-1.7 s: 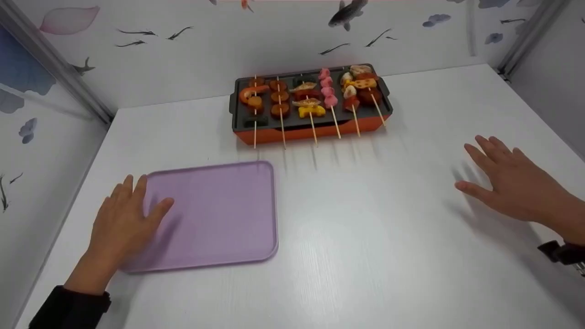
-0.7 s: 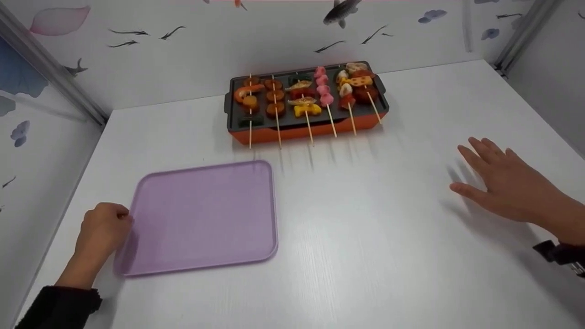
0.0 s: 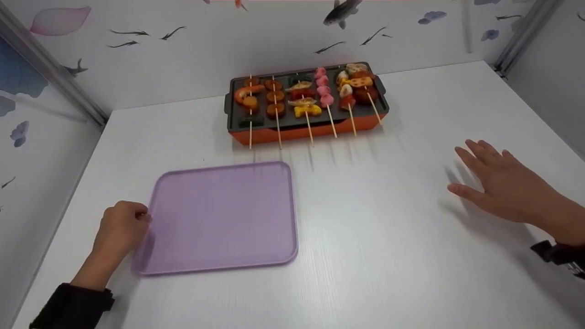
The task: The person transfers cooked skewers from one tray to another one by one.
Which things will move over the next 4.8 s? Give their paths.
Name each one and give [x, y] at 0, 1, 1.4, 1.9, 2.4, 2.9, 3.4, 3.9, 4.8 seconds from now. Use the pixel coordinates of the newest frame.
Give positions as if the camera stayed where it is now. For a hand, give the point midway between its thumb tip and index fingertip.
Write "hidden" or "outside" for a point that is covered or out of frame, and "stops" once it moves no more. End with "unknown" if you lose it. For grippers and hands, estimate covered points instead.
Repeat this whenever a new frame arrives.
purple plastic tray: [220, 218] [248, 217] [268, 218] [292, 217] [310, 216] [324, 216] [329, 213] stops
left hand: [154, 216] [182, 216] [201, 216] [223, 219] [240, 219] [253, 218] [261, 221] [261, 222] [254, 222]

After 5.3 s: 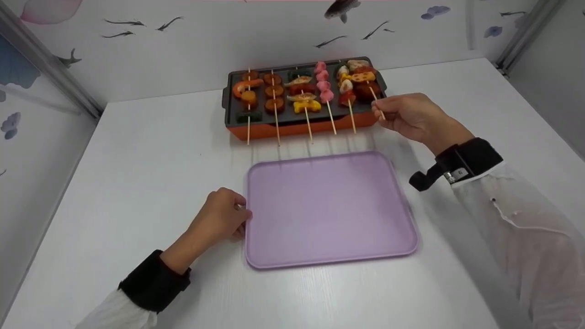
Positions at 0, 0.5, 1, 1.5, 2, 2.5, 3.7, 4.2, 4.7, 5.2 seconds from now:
lotus root slice skewer: [366, 80] [378, 75] [398, 113] [393, 174] [389, 199] stops
white mushroom and pepper skewer: [346, 87] [346, 87] [346, 87] [346, 87] [346, 87] [346, 87] [346, 87] [345, 87] [352, 82] [370, 65]
right hand: [377, 106] [386, 115] [409, 169] [409, 234] [407, 256] [410, 262] [365, 120] [354, 117] [358, 111] [374, 115]

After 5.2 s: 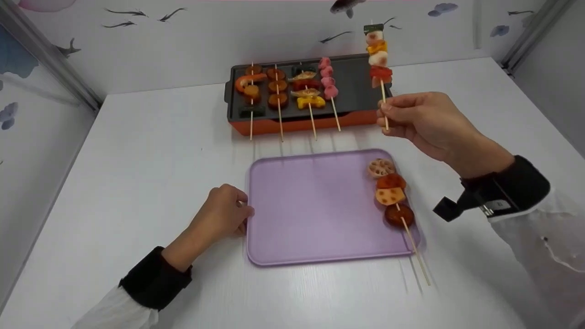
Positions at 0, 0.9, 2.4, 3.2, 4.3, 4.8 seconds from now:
white mushroom and pepper skewer: [378, 60] [375, 172] [370, 203] stops
pink meatball skewer: [328, 81] [328, 81] [328, 81] [328, 81] [336, 78] [347, 57]
right hand: [381, 112] [385, 230] [388, 264] [362, 151] [339, 114] [351, 114]

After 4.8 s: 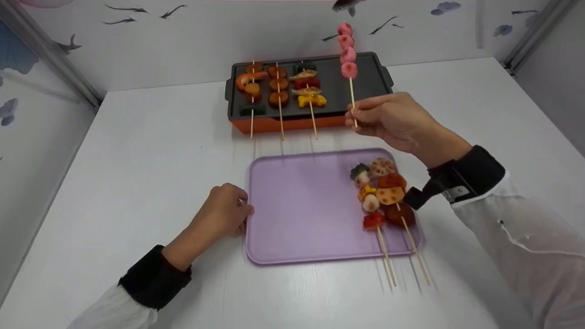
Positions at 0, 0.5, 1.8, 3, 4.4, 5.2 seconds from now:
pink meatball skewer: [348, 56] [352, 84] [351, 196] [345, 202] stops
left hand: [257, 213] [256, 214] [258, 212] [258, 213] [292, 152] [316, 115]
right hand: [352, 113] [362, 152] [365, 263] [409, 186] [409, 204] [409, 204]

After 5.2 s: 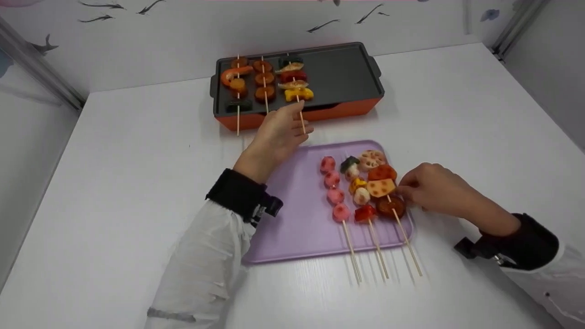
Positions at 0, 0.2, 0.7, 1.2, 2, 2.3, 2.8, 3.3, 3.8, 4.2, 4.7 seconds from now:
oyster and bell pepper skewer: [294, 80] [295, 80] [294, 74] [299, 62] [306, 129] [304, 157] [306, 190] [310, 196] stops
left hand: [303, 108] [308, 107] [312, 103] [315, 107] [322, 192] [323, 220] [325, 250] [328, 253] [326, 255] [326, 256] [295, 214]

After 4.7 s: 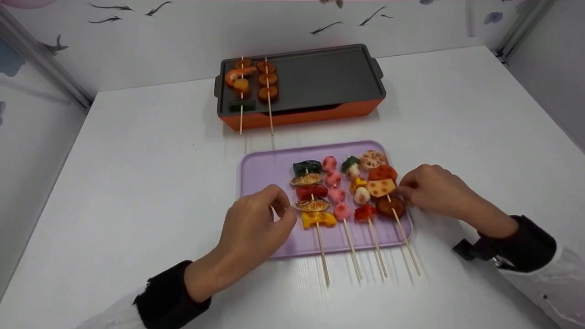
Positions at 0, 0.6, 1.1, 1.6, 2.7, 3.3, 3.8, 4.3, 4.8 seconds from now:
skewer of three brown rounds: [268, 80] [268, 80] [268, 79] [268, 74] [280, 104] [275, 171] [278, 190] stops
left hand: [295, 211] [276, 122] [281, 113] [279, 108] [289, 167] [287, 231] [293, 248] [297, 256] [294, 260]

